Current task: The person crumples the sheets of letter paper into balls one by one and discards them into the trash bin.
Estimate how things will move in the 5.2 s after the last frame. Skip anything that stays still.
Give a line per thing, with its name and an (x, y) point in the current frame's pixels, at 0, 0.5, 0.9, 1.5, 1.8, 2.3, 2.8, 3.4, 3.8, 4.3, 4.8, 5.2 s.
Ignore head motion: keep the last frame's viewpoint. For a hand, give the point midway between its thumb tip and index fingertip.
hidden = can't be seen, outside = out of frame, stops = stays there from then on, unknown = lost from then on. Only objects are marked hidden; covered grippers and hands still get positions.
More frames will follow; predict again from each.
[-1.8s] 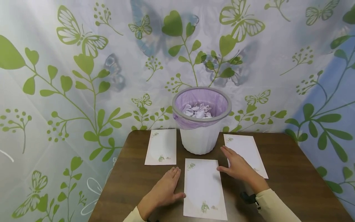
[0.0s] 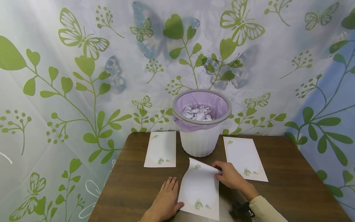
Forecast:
floral letter paper: (200, 188) (198, 180) (197, 175) (195, 172) (195, 166) (195, 170) (198, 169) (196, 168) (199, 170) (205, 184) (207, 193) (199, 170)
left hand: (184, 194) (181, 188) (177, 182) (171, 174) (171, 170) (190, 168) (195, 165) (189, 164) (189, 165) (192, 170) (201, 184) (192, 168)
right hand: (216, 173) (218, 171) (220, 166) (225, 164) (224, 165) (206, 171) (197, 176) (209, 165) (210, 164) (213, 168) (208, 174) (211, 160)

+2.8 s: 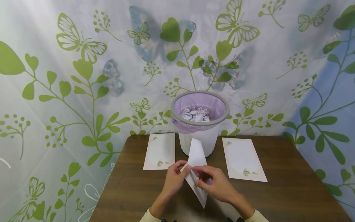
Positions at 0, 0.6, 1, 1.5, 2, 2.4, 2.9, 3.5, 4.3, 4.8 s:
floral letter paper: (197, 170) (195, 169) (197, 171) (204, 185) (206, 194) (198, 171) (201, 175) (200, 180) (199, 174) (198, 170)
left hand: (194, 166) (188, 165) (188, 166) (191, 171) (200, 185) (191, 169) (195, 173) stops
right hand: (196, 177) (207, 166) (209, 165) (212, 169) (207, 175) (209, 161) (208, 163) (207, 171) (208, 163) (204, 167)

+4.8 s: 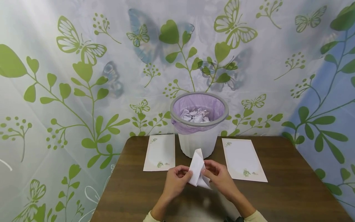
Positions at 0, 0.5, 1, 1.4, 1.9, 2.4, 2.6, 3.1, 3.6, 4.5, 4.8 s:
floral letter paper: (197, 170) (198, 174) (199, 183) (201, 186) (199, 179) (196, 177) (196, 176) (197, 177) (198, 178) (197, 175) (197, 175)
left hand: (195, 172) (194, 169) (194, 173) (199, 179) (196, 174) (197, 175) (196, 174) (196, 173) (197, 175) stops
right hand: (204, 168) (202, 171) (202, 174) (205, 177) (208, 174) (200, 171) stops

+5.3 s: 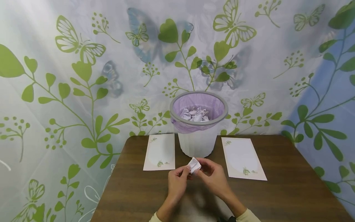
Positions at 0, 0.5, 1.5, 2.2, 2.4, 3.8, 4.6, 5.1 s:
floral letter paper: (194, 165) (194, 169) (197, 175) (194, 171) (193, 170) (194, 164) (194, 167) (197, 169)

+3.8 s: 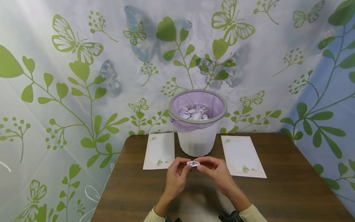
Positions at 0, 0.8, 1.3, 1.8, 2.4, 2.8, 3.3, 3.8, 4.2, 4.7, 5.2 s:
floral letter paper: (193, 163) (193, 166) (197, 168) (193, 164) (194, 167) (191, 163) (193, 155) (193, 140) (193, 127) (193, 114) (194, 110)
left hand: (194, 165) (196, 164) (196, 169) (192, 165) (193, 167) (192, 164) (192, 155) (193, 141) (193, 127) (194, 113) (194, 108)
right hand: (199, 165) (198, 165) (201, 165) (199, 165) (199, 167) (197, 164) (199, 155) (201, 141) (201, 128) (201, 115) (201, 108)

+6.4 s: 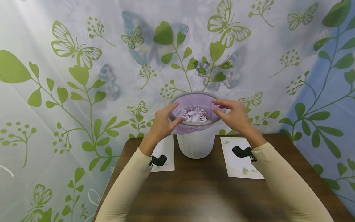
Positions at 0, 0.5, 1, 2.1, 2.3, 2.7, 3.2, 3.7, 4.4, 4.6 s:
floral letter paper: (242, 157) (242, 157) (242, 157) (242, 157) (242, 157) (241, 158) (241, 161) (238, 159) (232, 161) (230, 163)
left hand: (185, 112) (188, 134) (213, 156) (234, 167) (235, 168) (235, 172) (234, 175) (230, 171) (214, 174) (211, 175)
right hand: (216, 106) (241, 111) (249, 128) (250, 143) (250, 143) (250, 146) (251, 147) (248, 148) (250, 146) (253, 150)

